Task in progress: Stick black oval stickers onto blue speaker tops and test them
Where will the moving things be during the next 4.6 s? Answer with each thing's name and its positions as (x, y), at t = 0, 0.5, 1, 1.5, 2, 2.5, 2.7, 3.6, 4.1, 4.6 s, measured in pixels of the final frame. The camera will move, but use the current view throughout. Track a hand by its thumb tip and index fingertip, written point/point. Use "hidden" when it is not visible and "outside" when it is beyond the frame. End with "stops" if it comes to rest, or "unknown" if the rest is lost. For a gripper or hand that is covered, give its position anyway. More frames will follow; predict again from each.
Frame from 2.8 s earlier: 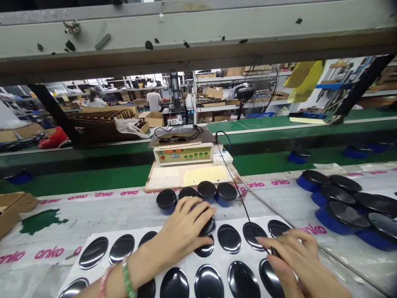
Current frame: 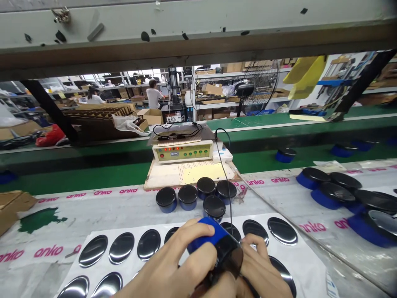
blue speaker with black top: (215, 248) (203, 270) (193, 220) (186, 226) (186, 226) (186, 226) (186, 226) (186, 226) (186, 226) (191, 222)
blue speaker with black top: (166, 199) (166, 199) (166, 199) (157, 197) (146, 215) (141, 210) (141, 205) (116, 207) (112, 211) (109, 210)
blue speaker with black top: (188, 197) (188, 197) (188, 197) (188, 197) (188, 197) (188, 197) (183, 197) (158, 197) (125, 209) (131, 205)
black test cable with plug: (241, 269) (272, 215) (293, 177) stops
left hand: (203, 269)/(223, 276) (202, 279)/(201, 237) (189, 224)/(193, 194) (164, 205)/(156, 180) (154, 219)/(148, 197) (146, 215)/(140, 194) (141, 209)/(132, 188) (117, 212)/(114, 195) (121, 214)/(114, 195) (194, 241)/(192, 206)

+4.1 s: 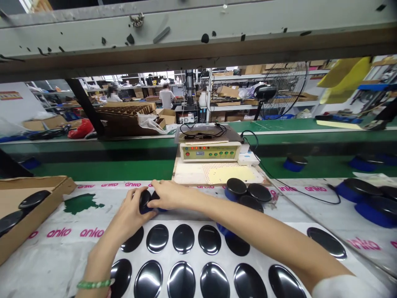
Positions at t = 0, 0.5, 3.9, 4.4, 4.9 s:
blue speaker with black top: (226, 229) (232, 221) (220, 194) stops
white sheet of black oval stickers: hidden hidden outside (276, 291) (195, 274)
black oval sticker: hidden hidden hidden outside (322, 295)
black oval sticker: hidden hidden hidden outside (290, 294)
black oval sticker: hidden hidden hidden outside (253, 292)
black oval sticker: hidden hidden hidden outside (290, 244)
left hand: (155, 206)/(147, 187) (236, 241)/(231, 206) unknown
right hand: (148, 204)/(153, 190) (247, 196)/(233, 181) outside outside outside/(224, 289)

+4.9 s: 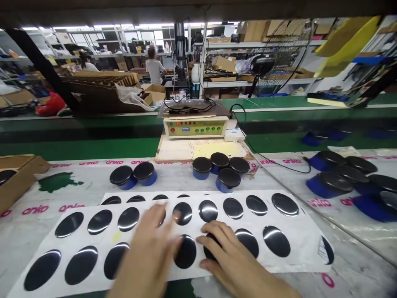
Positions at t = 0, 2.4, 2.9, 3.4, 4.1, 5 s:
blue speaker with black top: (228, 180) (229, 178) (222, 222) (229, 235) (216, 235) (216, 235)
white sheet of black oval stickers: (169, 234) (151, 231) stops
black oval sticker: (276, 241) (396, 201) (249, 201) (243, 196) (225, 228) (218, 226)
left hand: (166, 233)/(171, 207) (235, 187)/(230, 163) (226, 237)/(219, 205) (207, 242)/(225, 224) (226, 256)/(211, 214) (223, 251)/(213, 213)
right hand: (203, 258)/(196, 243) outside/(357, 197) (267, 208)/(260, 216) (255, 202)/(251, 214) (236, 218)/(235, 228) (230, 222)/(234, 235)

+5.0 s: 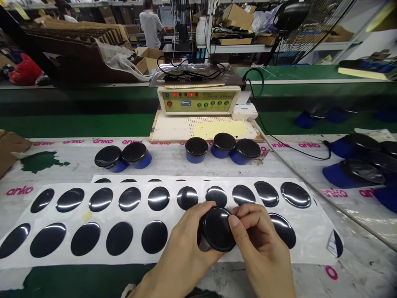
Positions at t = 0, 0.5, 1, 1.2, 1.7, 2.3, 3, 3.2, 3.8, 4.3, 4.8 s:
blue speaker with black top: (197, 150) (197, 150) (197, 150) (197, 150) (197, 150) (241, 215) (211, 220) (200, 214) (196, 209) (197, 212) (202, 213)
blue speaker with black top: (216, 229) (216, 229) (218, 230) (188, 185) (151, 99) (108, 113) stops
black oval sticker: (220, 228) (219, 228) (221, 229) (190, 183) (151, 95) (104, 109) stops
black oval sticker: (224, 239) (224, 239) (224, 239) (224, 239) (224, 239) (224, 239) (224, 239) (224, 239) (229, 250) (217, 212) (205, 211)
left hand: (222, 242)/(213, 203) (221, 242)/(213, 203) (223, 245)/(214, 207) (193, 185)/(184, 151) (161, 114)/(159, 106) (241, 240)/(247, 188) (193, 235)/(212, 204) (200, 226)/(199, 192) (197, 223)/(193, 190) (205, 228)/(188, 182) (207, 228)/(190, 182)
right hand: (234, 217)/(237, 231) (232, 216)/(241, 231) (216, 206)/(213, 214) (251, 203)/(237, 200) (225, 251)/(213, 227) (246, 240)/(245, 190) (220, 233)/(213, 197) (223, 232)/(216, 206) (236, 243)/(229, 247) (226, 204)/(229, 216) (213, 202)/(217, 214)

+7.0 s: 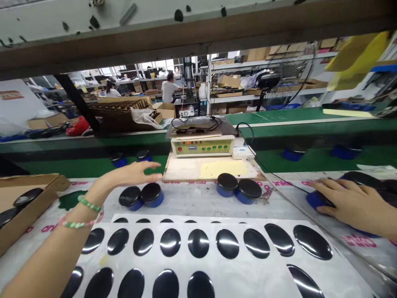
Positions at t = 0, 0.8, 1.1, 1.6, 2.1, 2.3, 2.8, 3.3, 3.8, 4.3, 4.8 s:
blue speaker with black top: (131, 198) (131, 198) (131, 198) (131, 198) (131, 198) (131, 198) (131, 198) (131, 198) (137, 203) (209, 263) (211, 261)
blue speaker with black top: (152, 195) (173, 246) (187, 257) (185, 258) (183, 258) (182, 257) (180, 259) (140, 160) (144, 166) stops
black oval sticker: (201, 286) outside (213, 260) (182, 254) (181, 254) (180, 254) (181, 257) (140, 158) (142, 162) stops
left hand: (157, 177)/(158, 166) (183, 256)/(169, 224) (196, 280)/(184, 232) (200, 286)/(188, 232) (199, 285)/(188, 232) (199, 284)/(187, 232) (193, 281)/(197, 242) (154, 154)/(152, 150) (155, 210)/(149, 191) (208, 269)/(210, 232) (216, 274)/(199, 226)

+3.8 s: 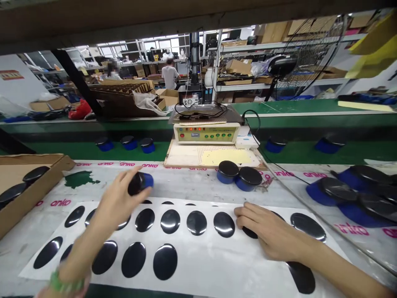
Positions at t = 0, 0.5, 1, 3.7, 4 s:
blue speaker with black top: (140, 184) (207, 239) (210, 237) (216, 241) (217, 239)
black oval sticker: (250, 228) hidden hidden (277, 237) (228, 242)
left hand: (157, 190)/(152, 172) (206, 243)/(210, 212) (214, 248)/(199, 206) (218, 253)/(209, 216) (217, 253)/(208, 215)
right hand: (265, 231)/(243, 232) (253, 229)/(247, 236) (316, 240)/(301, 240) (295, 246)/(289, 243) (237, 231)/(234, 239)

